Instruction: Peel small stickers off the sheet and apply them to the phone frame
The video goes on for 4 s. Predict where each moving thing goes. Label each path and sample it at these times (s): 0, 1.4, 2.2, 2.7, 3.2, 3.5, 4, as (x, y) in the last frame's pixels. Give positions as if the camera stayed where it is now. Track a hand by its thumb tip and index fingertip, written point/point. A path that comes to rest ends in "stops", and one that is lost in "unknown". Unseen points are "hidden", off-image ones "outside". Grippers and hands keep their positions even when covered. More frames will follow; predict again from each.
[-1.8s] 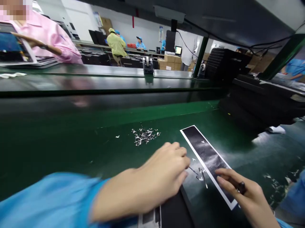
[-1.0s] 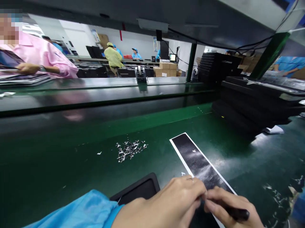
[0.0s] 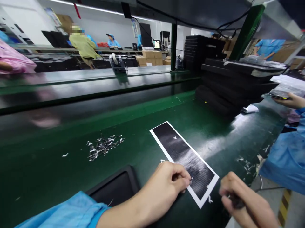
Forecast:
black tweezers: (237, 202) hidden (242, 183) (239, 182) (234, 173) stops
left hand: (193, 181)/(191, 191) (203, 175)/(199, 183) (203, 175)/(198, 181) (202, 173)/(199, 179) (202, 175)/(203, 181) stops

